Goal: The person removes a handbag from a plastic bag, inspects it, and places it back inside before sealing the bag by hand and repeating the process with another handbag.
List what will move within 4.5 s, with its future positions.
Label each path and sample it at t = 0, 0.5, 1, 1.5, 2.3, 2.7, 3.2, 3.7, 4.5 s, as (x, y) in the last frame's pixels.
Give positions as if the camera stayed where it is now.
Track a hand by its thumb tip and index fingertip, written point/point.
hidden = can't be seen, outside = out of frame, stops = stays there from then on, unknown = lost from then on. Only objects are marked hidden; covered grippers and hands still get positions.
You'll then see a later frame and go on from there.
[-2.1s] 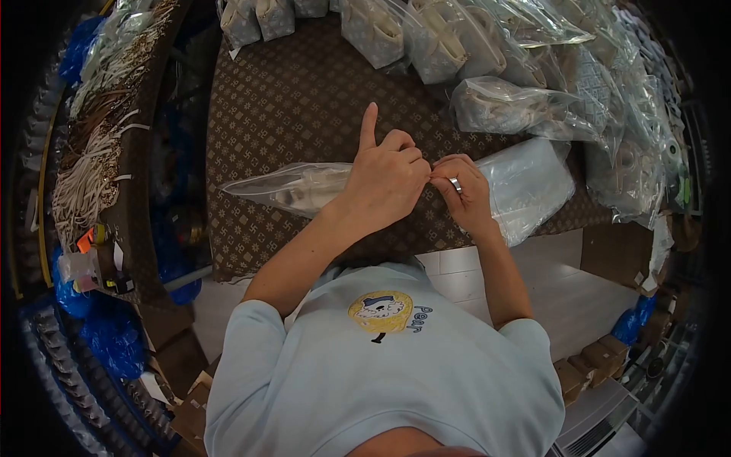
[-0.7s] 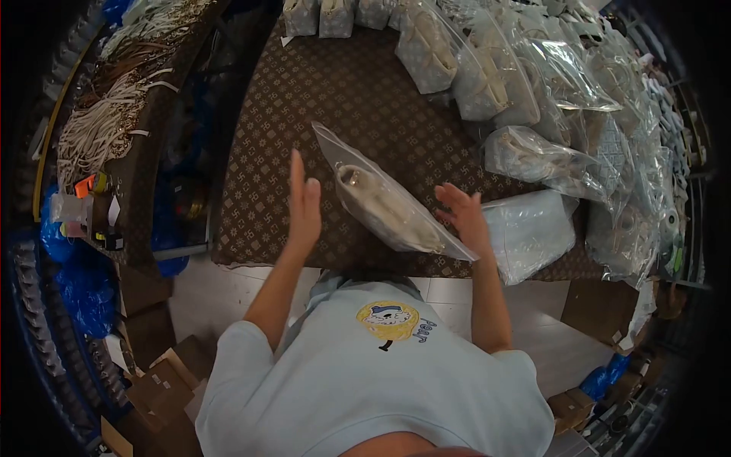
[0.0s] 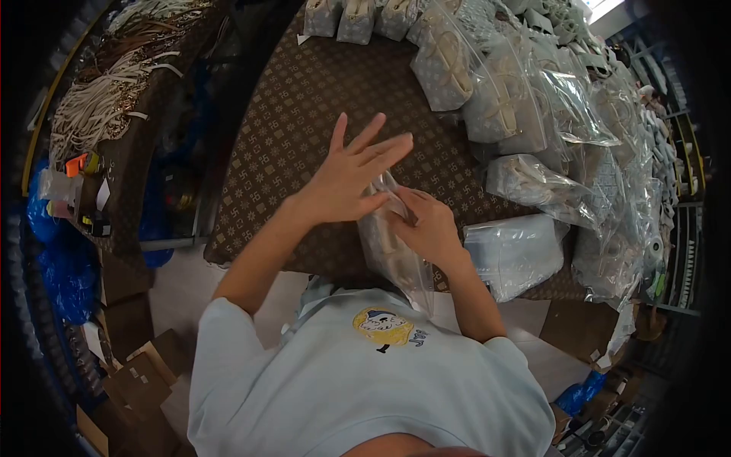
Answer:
white patterned handbag: (392, 242) (387, 232) (397, 235) (473, 150) stops
clear plastic zip bag: (395, 242) (392, 231) (404, 232) (481, 146) (486, 153) stops
white patterned handbag: (321, 17) (321, 17) (321, 17) (321, 17) outside (311, 73) (326, 199) (329, 205) (333, 206)
clear plastic zip bag: hidden hidden hidden hidden hidden hidden hidden (521, 249) (341, 137)
left hand: (391, 182)/(404, 138) (357, 173)/(357, 169) (296, 172)/(296, 163) (293, 231)/(292, 219) (292, 183)/(295, 173) (277, 165)/(280, 155) (296, 195)/(299, 171) (299, 198)/(296, 179) (279, 87)/(281, 82)
right hand: (388, 217)/(389, 188) (409, 216)/(408, 215) (422, 231)/(428, 214) (496, 141)/(513, 121) (303, 17)/(316, 9) (339, 100)/(339, 93) (365, 214)/(377, 205) (477, 256)/(482, 254) (388, 168)/(387, 171)

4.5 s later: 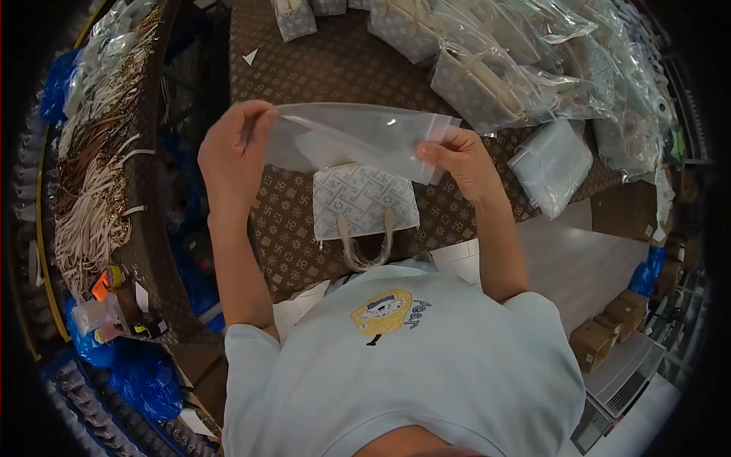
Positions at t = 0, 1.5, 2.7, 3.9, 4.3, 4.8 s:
clear plastic zip bag: (360, 137) (356, 165) (383, 158) (361, 176) (361, 171) (360, 185)
left hand: (269, 119)/(268, 112) (331, 167)/(333, 149) (379, 169)/(369, 142) (381, 227)/(378, 225) (378, 222)/(379, 218) (381, 201)/(380, 197)
right hand: (419, 146)/(418, 149) (421, 181)/(420, 151) (419, 206)/(410, 207) (385, 210)/(392, 224) (390, 215)/(388, 220) (389, 230)/(393, 234)

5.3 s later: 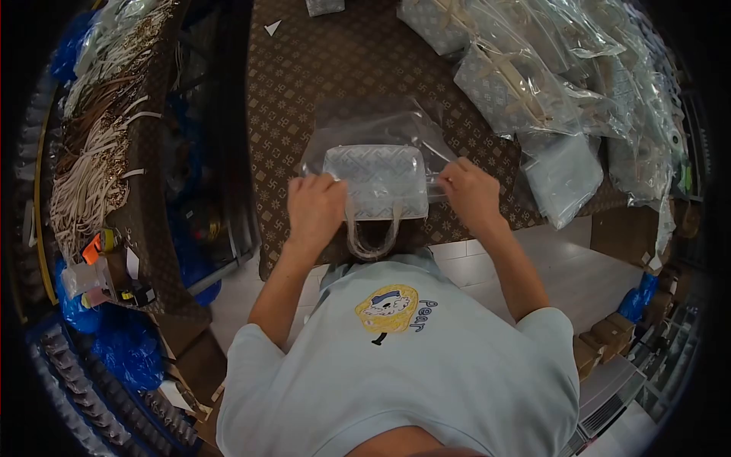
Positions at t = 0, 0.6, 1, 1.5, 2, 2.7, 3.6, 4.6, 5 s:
white patterned handbag: (376, 183) (376, 183) (377, 193) (382, 206) (380, 197) (419, 166) (424, 167) (344, 186) (351, 197)
clear plastic zip bag: (375, 149) (363, 91) (368, 107) (368, 123) (372, 151) (417, 159) (424, 161) (388, 148) (357, 183)
left hand: (341, 193)/(340, 189) (304, 128)/(307, 121) (315, 150)/(326, 145) (326, 172)/(331, 172) (323, 208)/(322, 198) (332, 160)/(326, 156) (325, 155)/(333, 139) (291, 182)/(291, 142) (285, 189)/(284, 147)
right hand: (442, 180)/(447, 178) (439, 122)/(429, 116) (435, 150)/(424, 146) (433, 161)/(426, 158) (436, 190)/(431, 179) (488, 138)/(491, 146) (515, 146)/(520, 158) (376, 196)/(369, 171) (397, 209)/(388, 172)

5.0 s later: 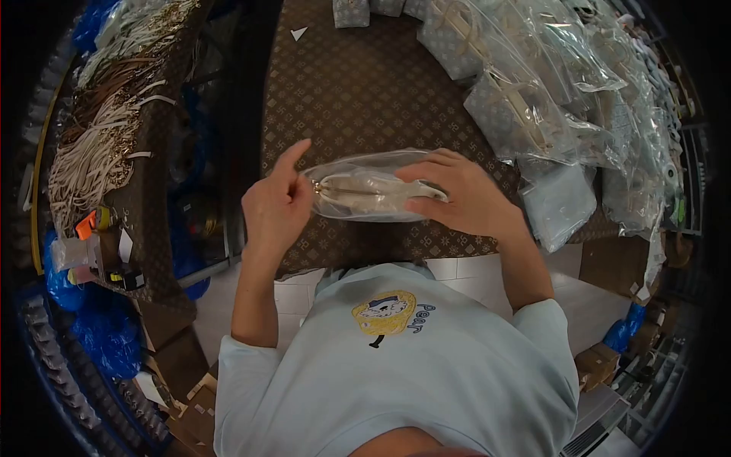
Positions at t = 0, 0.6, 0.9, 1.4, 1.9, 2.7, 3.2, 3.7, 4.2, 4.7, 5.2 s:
white patterned handbag: (375, 193) (391, 191) (388, 185) (391, 185) (381, 178) (385, 183) (381, 196) (376, 212) (400, 211) (447, 209) (621, 211)
clear plastic zip bag: (377, 184) (399, 185) (397, 183) (395, 182) (383, 174) (394, 179) (384, 188) (377, 208) (403, 205) (464, 206) (623, 210)
left hand: (307, 182)/(312, 142) (295, 182)/(300, 184) (296, 195)/(299, 192) (282, 188)/(282, 178) (470, 187)/(470, 183) (327, 156)/(326, 150) (335, 165)/(324, 147) (358, 164)/(364, 133) (311, 132)/(308, 132) (381, 170)/(380, 152) (359, 178)/(352, 178)
right hand: (412, 211)/(405, 177) (489, 185)/(492, 185) (492, 191)/(498, 179) (478, 187)/(483, 184) (480, 188)/(484, 187) (482, 204)/(486, 206) (382, 139)/(358, 147) (369, 188)/(375, 177) (399, 181)/(401, 182) (470, 202)/(464, 205) (629, 213)/(621, 213)

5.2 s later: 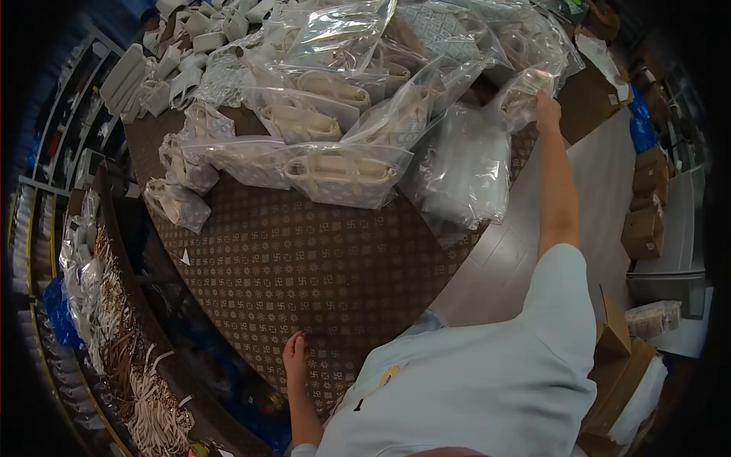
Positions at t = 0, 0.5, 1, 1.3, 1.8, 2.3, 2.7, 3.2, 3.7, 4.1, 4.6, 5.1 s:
white patterned handbag: (523, 101) (505, 88) hidden hidden hidden hidden (502, 89) stops
clear plastic zip bag: (524, 97) (501, 79) hidden hidden hidden hidden (505, 80) stops
white patterned handbag: (209, 129) (209, 129) (209, 129) (213, 127) (227, 127) (188, 272) (329, 325) (336, 315) (340, 310) stops
clear plastic zip bag: hidden hidden hidden hidden hidden hidden hidden (463, 170) (312, 363) (260, 358) (245, 323) (268, 263)
left hand: (299, 335)/(300, 331) (300, 338)/(299, 335) (271, 328)/(256, 323) (269, 330)/(257, 323) (270, 329)/(258, 323) (241, 331)/(245, 320) (287, 351)/(293, 332) (300, 338)/(288, 325) (299, 368)/(290, 352) (260, 378)/(264, 388) (179, 373)/(160, 368) (287, 326)/(271, 313)
right hand: (535, 84)/(530, 93) (504, 93)/(504, 101) (248, 224)/(240, 213) (184, 175)/(184, 150) (192, 131)/(194, 124) (210, 293)/(199, 294) (378, 330)/(366, 334) (421, 212)/(426, 199) (307, 387)/(304, 378) (338, 312)/(343, 300) (253, 260)/(256, 266) (325, 269)/(324, 274)

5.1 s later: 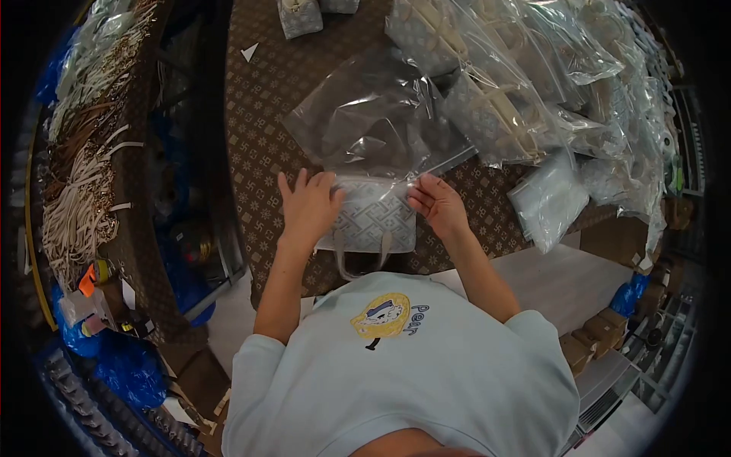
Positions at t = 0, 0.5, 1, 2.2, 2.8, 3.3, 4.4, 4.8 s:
white patterned handbag: (368, 215) (368, 215) (368, 215) (368, 215) (367, 220) (372, 225) (353, 217) (351, 208)
clear plastic zip bag: (377, 123) (374, 163) (369, 164) (368, 138) (361, 131) (366, 171) (357, 223) (355, 212)
left hand: (337, 198)/(329, 171) (381, 216)/(382, 201) (377, 207)/(377, 202) (286, 161)/(287, 162) (304, 179)/(317, 176) (311, 220)/(314, 211) (271, 232)/(263, 198) (267, 239)/(266, 234)
right hand: (429, 176)/(423, 178) (401, 199)/(398, 202) (387, 203)/(381, 207) (452, 143)/(456, 148) (424, 179)/(413, 177) (427, 213)/(426, 198) (460, 219)/(464, 193) (454, 205)/(461, 202)

